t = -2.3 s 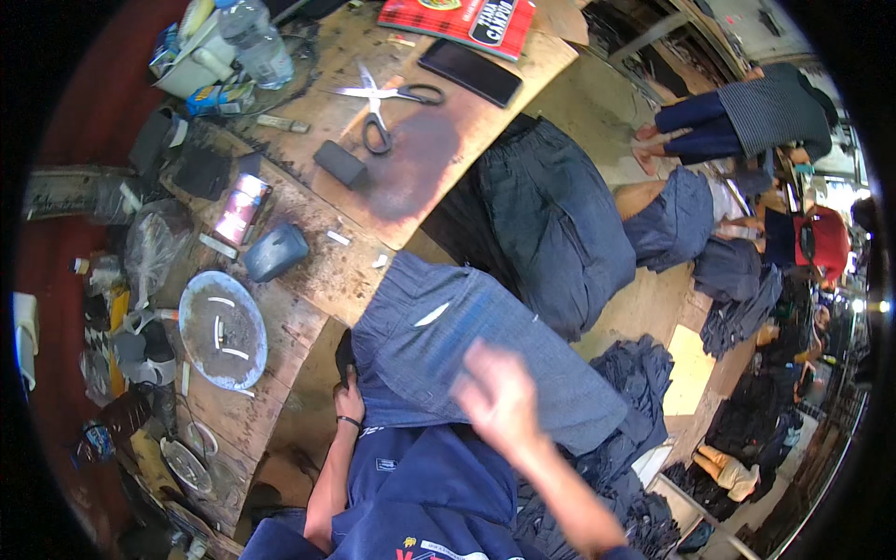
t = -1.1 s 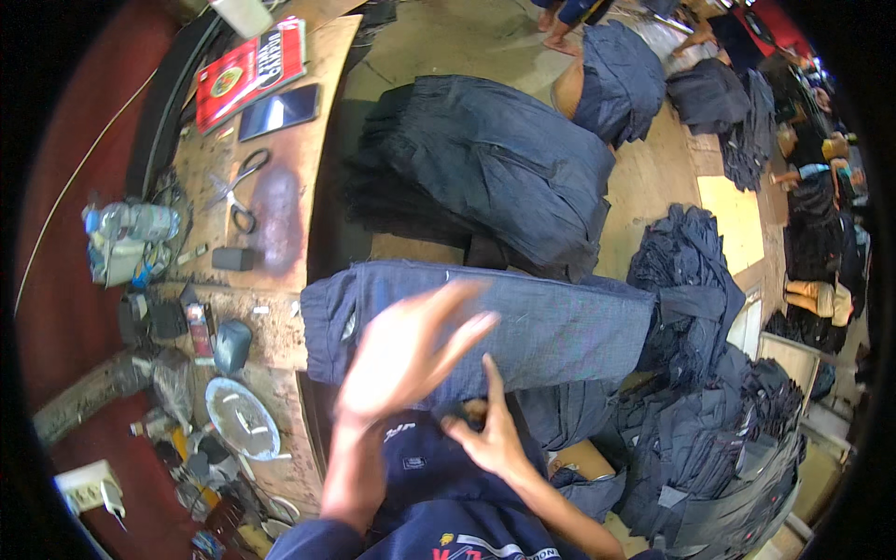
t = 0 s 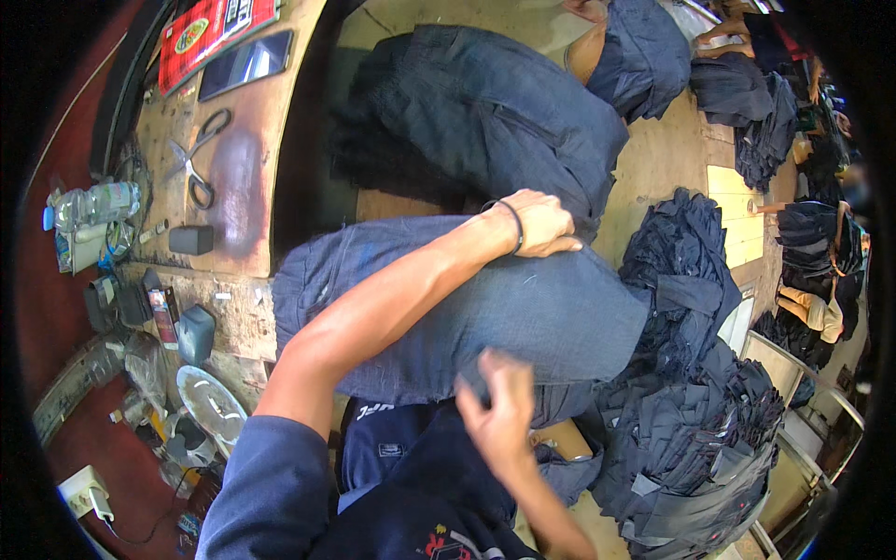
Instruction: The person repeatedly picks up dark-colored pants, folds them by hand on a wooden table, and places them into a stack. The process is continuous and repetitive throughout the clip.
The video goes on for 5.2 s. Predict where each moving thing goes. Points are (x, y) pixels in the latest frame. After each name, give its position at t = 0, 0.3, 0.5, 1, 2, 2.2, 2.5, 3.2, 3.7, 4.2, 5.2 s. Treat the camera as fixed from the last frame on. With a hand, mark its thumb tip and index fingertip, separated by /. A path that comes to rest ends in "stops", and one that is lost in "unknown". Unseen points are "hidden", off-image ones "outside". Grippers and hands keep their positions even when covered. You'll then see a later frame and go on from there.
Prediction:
dark blue denim pants: (483, 311) (477, 316) (476, 315) (468, 313) (460, 268) (471, 267) (481, 277) (659, 175) (509, 121) stops
dark blue denim pants: hidden hidden hidden hidden hidden hidden hidden hidden (584, 361) (570, 363) (476, 334)
dark sanding block: (476, 382) (444, 443) (536, 387) (468, 411) (627, 324) (647, 329) hidden hidden hidden hidden hidden
left hand: (581, 248)/(552, 238) (577, 286)/(539, 269) (581, 258)/(556, 254) (575, 251)/(550, 247) (359, 222)/(348, 222) (336, 287)/(278, 258) (362, 367)/(341, 367) (637, 135)/(624, 119) (457, 271)/(448, 243) (587, 438)/(601, 420) (338, 362)/(325, 366)
right hand: (463, 395)/(484, 366) (430, 451)/(485, 381) (505, 388)/(538, 359) (468, 423)/(476, 391) (636, 300)/(624, 286) (656, 303)/(650, 310) (696, 347)/(691, 355) (812, 213)/(824, 210) (555, 355)/(554, 358) (583, 395)/(576, 394) (436, 246)/(440, 243)

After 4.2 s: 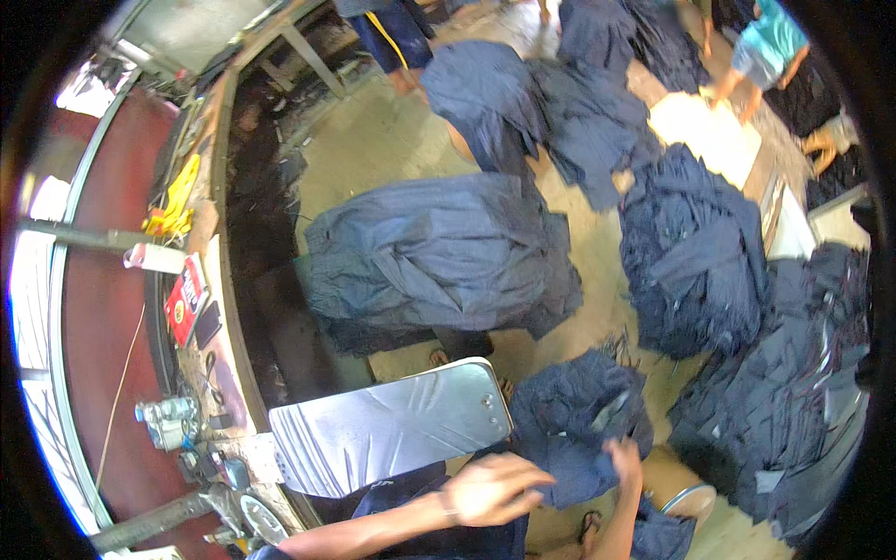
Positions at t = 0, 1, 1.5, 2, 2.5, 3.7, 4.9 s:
dark blue denim pants: (581, 420) (369, 438) (376, 418) (421, 408) (382, 405) (386, 421) (421, 409)
dark sanding block: hidden hidden hidden hidden hidden (547, 346) (294, 427)
left hand: (529, 503)/(545, 479) (316, 478)/(316, 484) (296, 416)/(301, 408) (372, 408)/(387, 386) (296, 391)/(302, 372) (334, 465)/(302, 464) (386, 496)/(414, 496)
right hand: (607, 445)/(606, 446) (291, 392)/(305, 389) (463, 434)/(479, 430) (425, 462)/(440, 454) (356, 502)/(381, 495) (515, 337)/(538, 334) (310, 451)/(284, 423)

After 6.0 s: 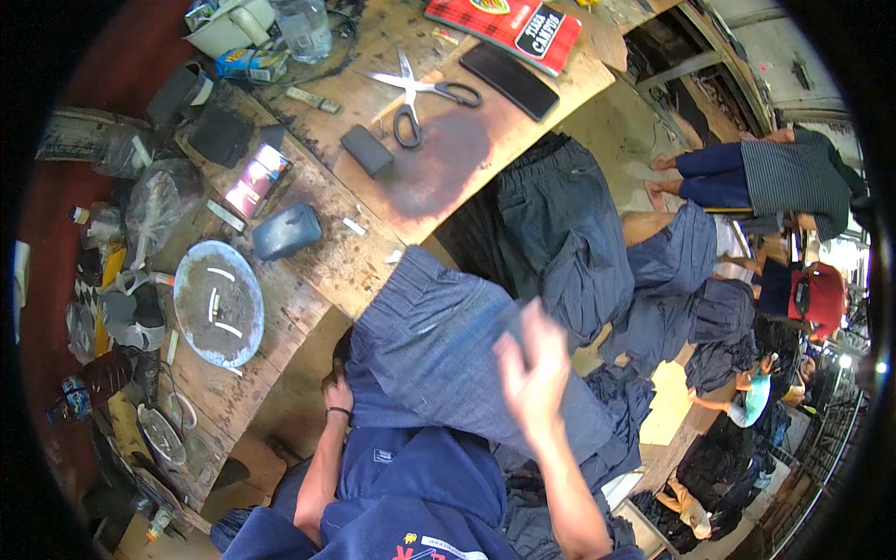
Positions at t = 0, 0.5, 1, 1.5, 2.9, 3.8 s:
dark blue denim pants: (462, 357) (467, 358) (457, 351) (505, 378) stops
dark sanding block: (512, 336) (465, 412) (455, 420) (424, 453) (510, 450) (531, 445)
left hand: (342, 373)/(338, 366) (334, 371)/(330, 353) (326, 349)/(322, 355) (599, 382)/(581, 340) (586, 383)/(572, 371) (585, 371)/(573, 356)
right hand: (456, 393)/(479, 355) (448, 417)/(474, 391) (452, 405)/(483, 385) (421, 451)/(478, 413) (490, 447)/(528, 427) (496, 455)/(519, 442)

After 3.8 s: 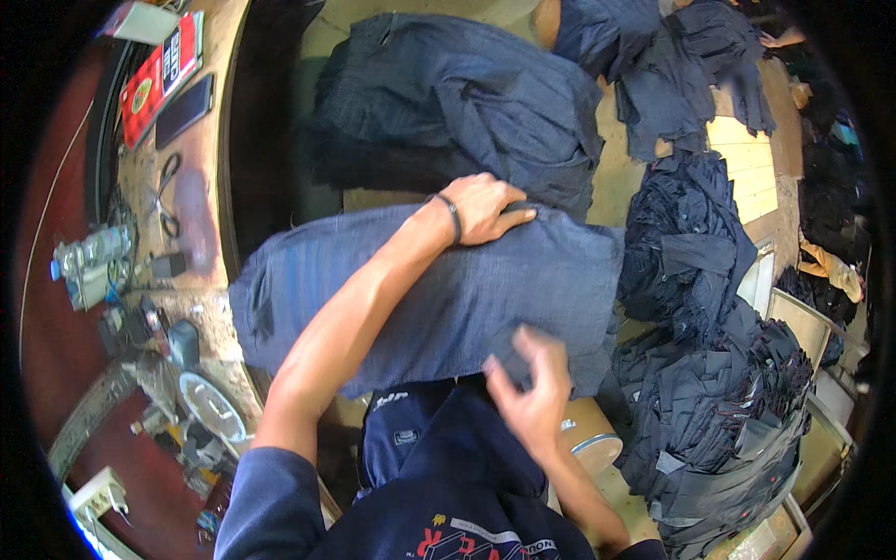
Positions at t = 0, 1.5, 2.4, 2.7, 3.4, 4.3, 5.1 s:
dark blue denim pants: (441, 301) (409, 248) (587, 78) (467, 97) stops
dark blue denim pants: hidden hidden hidden (581, 346) (602, 363) (436, 292) (413, 297)
left hand: (531, 218)/(515, 208) (292, 361)/(262, 349) (432, 46)/(407, 40) (356, 191)/(352, 175) (581, 402)/(587, 376) (311, 326)/(336, 317) (302, 289)/(310, 272)
right hand: (470, 392)/(484, 366) (622, 292)/(621, 292) (782, 151)/(786, 140) (591, 296)/(594, 306) (642, 399)/(639, 400) (350, 291)/(363, 257) (354, 415)/(395, 387)

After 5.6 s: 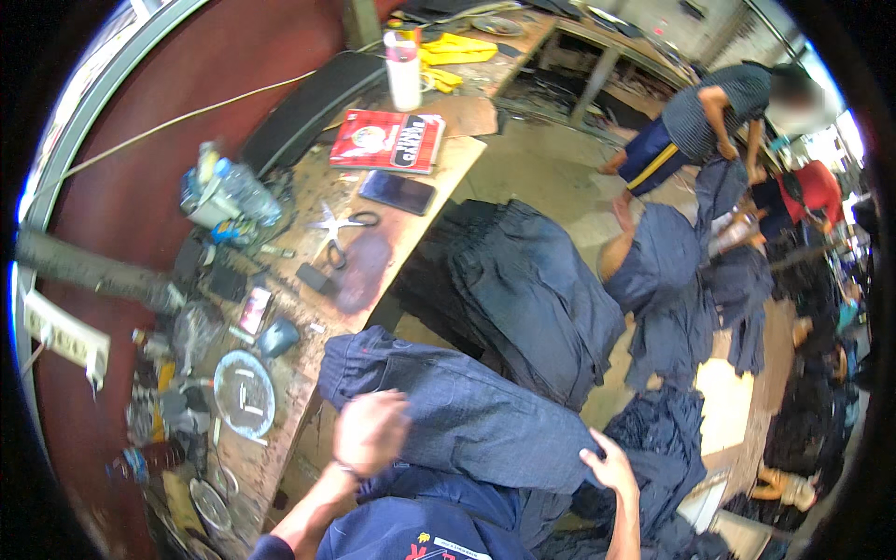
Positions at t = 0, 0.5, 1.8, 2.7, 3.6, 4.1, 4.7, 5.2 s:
dark blue denim pants: (455, 413) (469, 420) (472, 406) (470, 419) (477, 432) (455, 415) (465, 418) (465, 426)
dark sanding block: hidden hidden (435, 355) (421, 424) (417, 470) (428, 486) (488, 442) (431, 476)
left hand: (382, 405)/(376, 386) (438, 393)/(421, 354) (372, 437)/(388, 459) (373, 460)/(366, 442) (363, 446)/(364, 454) (389, 458)/(386, 451) (554, 389)/(538, 382) (554, 391)/(541, 381)
right hand: (584, 451)/(596, 427) (609, 448)/(617, 458) (426, 375)/(436, 343) (418, 421)/(432, 399) (421, 454)/(436, 437) (422, 487)/(469, 452) (459, 455)/(486, 435) (430, 477)/(450, 455)

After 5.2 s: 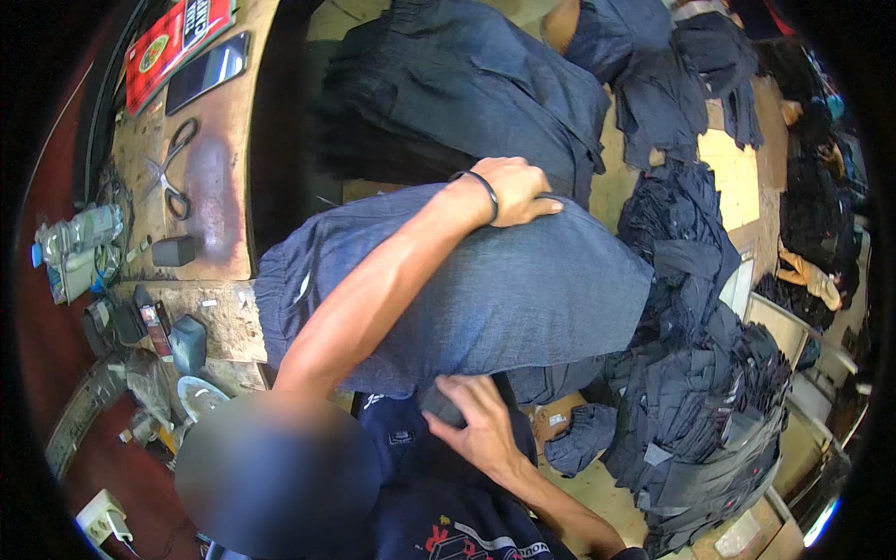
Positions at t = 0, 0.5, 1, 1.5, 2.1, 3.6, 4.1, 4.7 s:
dark blue denim pants: (462, 294) (456, 294) (456, 297) (448, 274) (445, 266) (488, 106) stops
dark blue denim pants: hidden hidden hidden hidden hidden (563, 333) (566, 365) (549, 289)
dark sanding block: (442, 405) (540, 322) (487, 392) (641, 282) (624, 327) hidden (580, 432) (618, 302)
left hand: (561, 214)/(536, 202) (579, 227)/(565, 214) (572, 223)/(557, 209) (420, 201)/(394, 198) (342, 365)/(307, 347) (417, 257)/(389, 230) (570, 409)/(584, 380) (473, 385)/(470, 372)
right hand: (442, 402)/(453, 366) (508, 353)/(537, 324) (488, 393)/(500, 363) (636, 287)/(639, 263) (647, 300)/(643, 321) (581, 318)/(584, 320) (592, 401)/(589, 401) (611, 262)/(619, 238)

